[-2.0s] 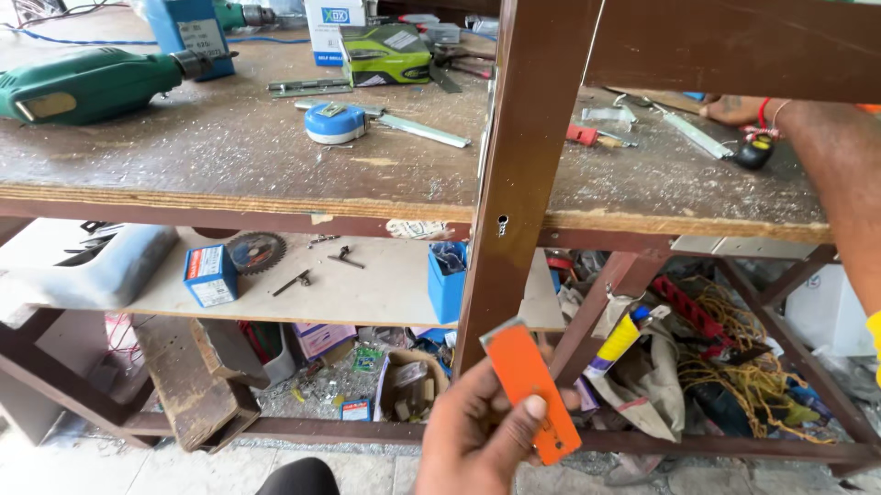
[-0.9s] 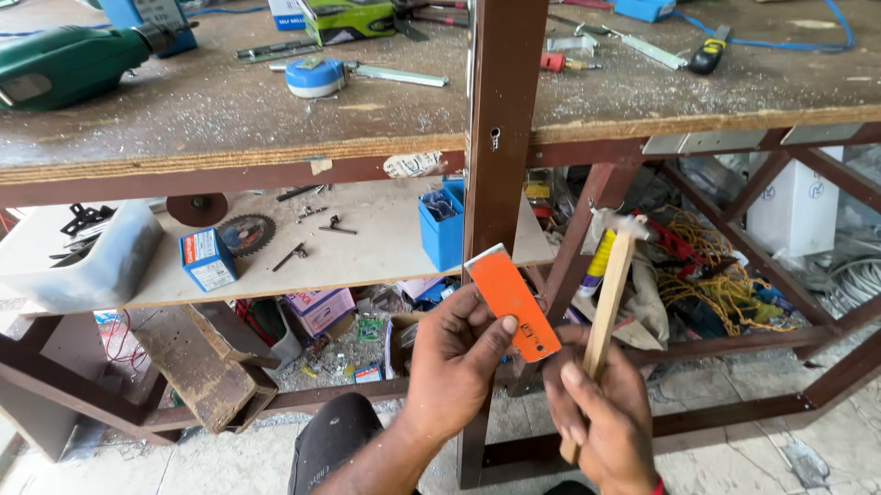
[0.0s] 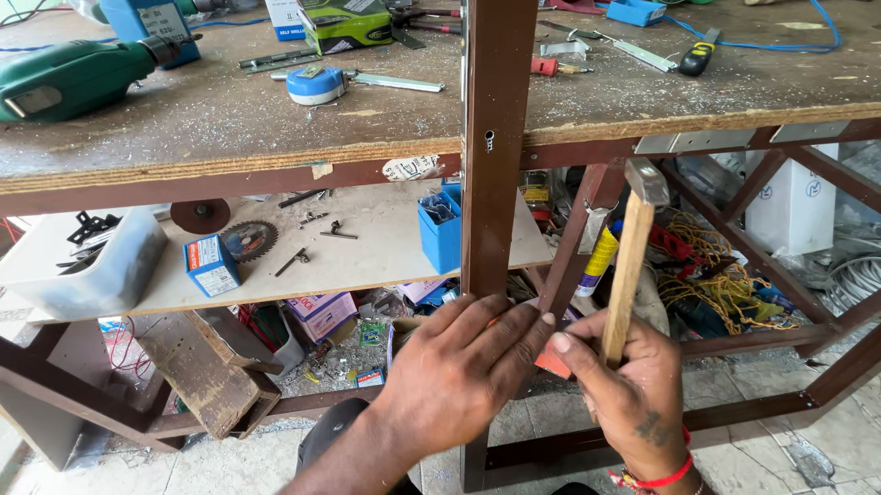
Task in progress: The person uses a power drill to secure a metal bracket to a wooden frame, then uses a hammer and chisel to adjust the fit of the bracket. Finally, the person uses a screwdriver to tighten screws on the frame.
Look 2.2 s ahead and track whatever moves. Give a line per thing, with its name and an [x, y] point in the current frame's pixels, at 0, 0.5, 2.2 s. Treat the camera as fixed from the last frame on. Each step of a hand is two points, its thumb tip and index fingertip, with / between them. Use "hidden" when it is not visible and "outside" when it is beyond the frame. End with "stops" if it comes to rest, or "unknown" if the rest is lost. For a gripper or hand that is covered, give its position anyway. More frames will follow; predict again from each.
orange flat chisel blade: [548, 355] [506, 57] [350, 79]
wooden-handled hammer: [626, 275] [772, 270] outside
left hand: [522, 372]/[545, 318] [522, 95]/[511, 19] [355, 110]/[353, 40]
right hand: [564, 337]/[569, 347] [707, 327]/[676, 308] outside/[871, 18]

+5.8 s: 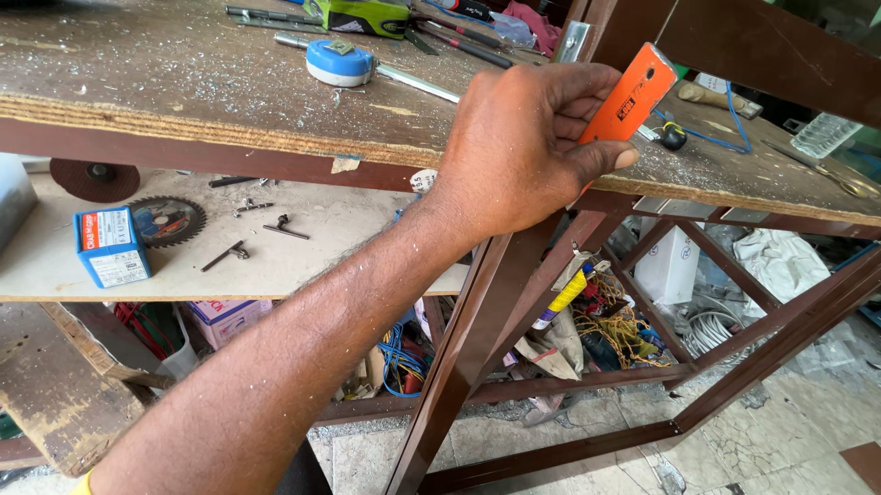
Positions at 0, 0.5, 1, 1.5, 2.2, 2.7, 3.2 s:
orange flat chisel blade: [615, 117] [610, 124] [646, 144] [761, 140] [728, 147] [697, 148] [682, 146]
wooden-handled hammer: hidden hidden hidden outside [869, 152] outside outside
left hand: [624, 158]/[609, 73] [611, 164]/[601, 87] [688, 180]/[694, 111] [812, 115]/[772, 111] [742, 198]/[709, 139] [677, 206]/[669, 145] [663, 199]/[660, 138]

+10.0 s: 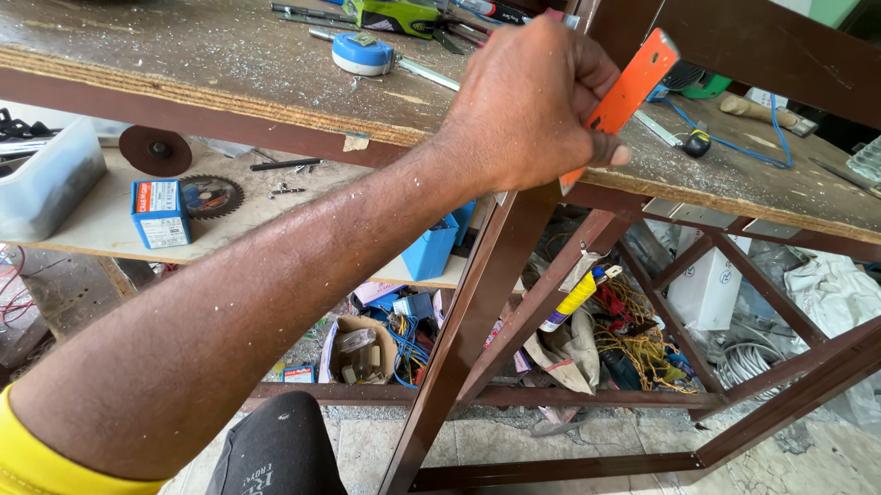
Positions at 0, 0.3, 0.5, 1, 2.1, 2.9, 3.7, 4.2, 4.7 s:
orange flat chisel blade: [619, 107] [610, 115] [609, 111] [614, 109] [607, 131] stops
wooden-handled hammer: hidden hidden hidden [855, 49] [852, 85] [840, 65] outside [849, 82] [842, 85]
left hand: [614, 155]/[603, 99] [606, 161]/[592, 107] [604, 158]/[588, 101] [600, 159]/[596, 110] [605, 180]/[594, 122] stops

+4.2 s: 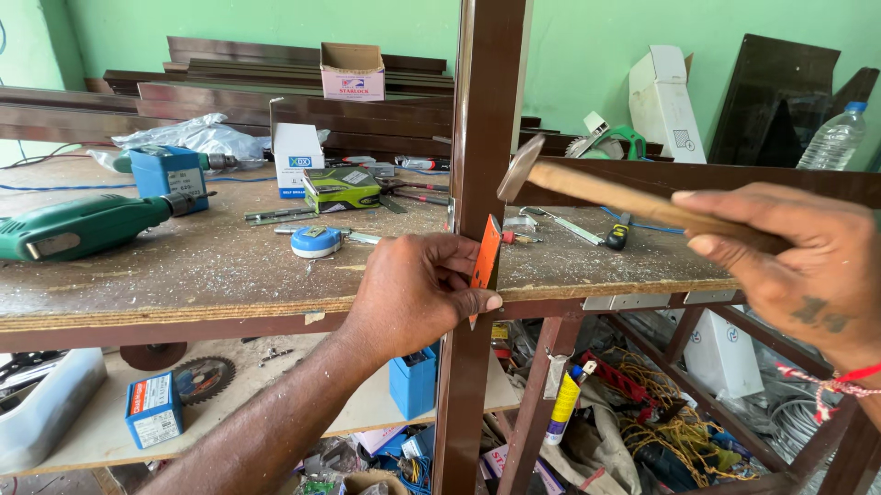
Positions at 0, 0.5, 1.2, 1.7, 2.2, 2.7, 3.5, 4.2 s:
orange flat chisel blade: [485, 267] [483, 267] [499, 256] [439, 266] [429, 356] [580, 412] [538, 350] [534, 330]
wooden-handled hammer: [633, 201] [632, 203] [728, 151] [743, 158] [638, 359] [672, 366] [562, 455] [532, 448]
left hand: [493, 300]/[481, 262] [491, 301]/[478, 261] [509, 295]/[496, 234] [453, 280]/[456, 239] [444, 359]/[442, 343] [601, 447]/[611, 405] [521, 344]/[525, 324] [516, 332]/[525, 307]
right hand: [706, 229]/[701, 189] [696, 224]/[689, 183] [767, 235]/[776, 205] [760, 254]/[767, 223] [682, 435]/[670, 392] [625, 449]/[611, 427] [574, 363]/[587, 356] [574, 343]/[571, 332]

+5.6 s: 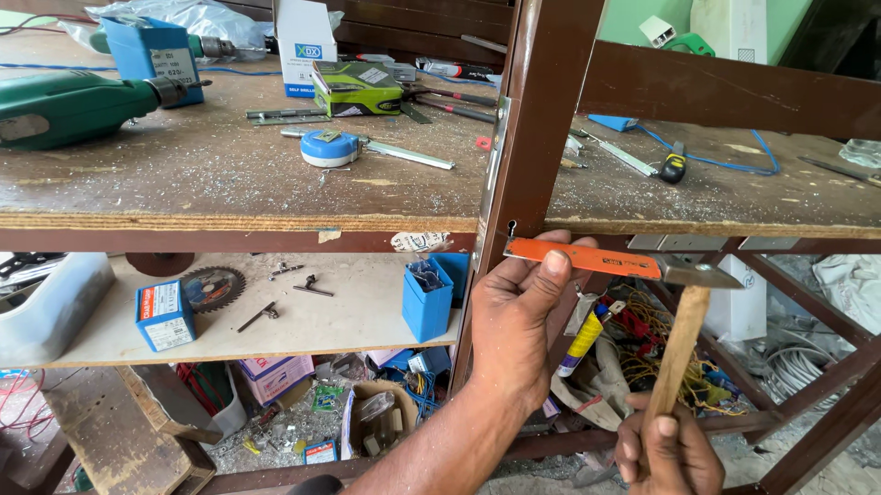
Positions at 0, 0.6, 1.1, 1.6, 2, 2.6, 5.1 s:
orange flat chisel blade: [582, 258] [579, 250] [621, 377] [601, 272] [576, 252] [574, 268] [701, 236]
wooden-handled hammer: [676, 357] [706, 352] [789, 387] [653, 273] [615, 289] [673, 269] [641, 185]
left hand: [558, 256]/[566, 238] [556, 251]/[563, 234] [627, 372]/[634, 345] [530, 222]/[564, 209] [522, 233]/[557, 219] [543, 235]/[554, 219] unknown
right hand: [673, 418]/[641, 402] [678, 413]/[651, 398] [674, 400]/[657, 378] [640, 260]/[652, 268] [637, 273]/[628, 262] [616, 255]/[620, 254] [676, 219]/[677, 208]

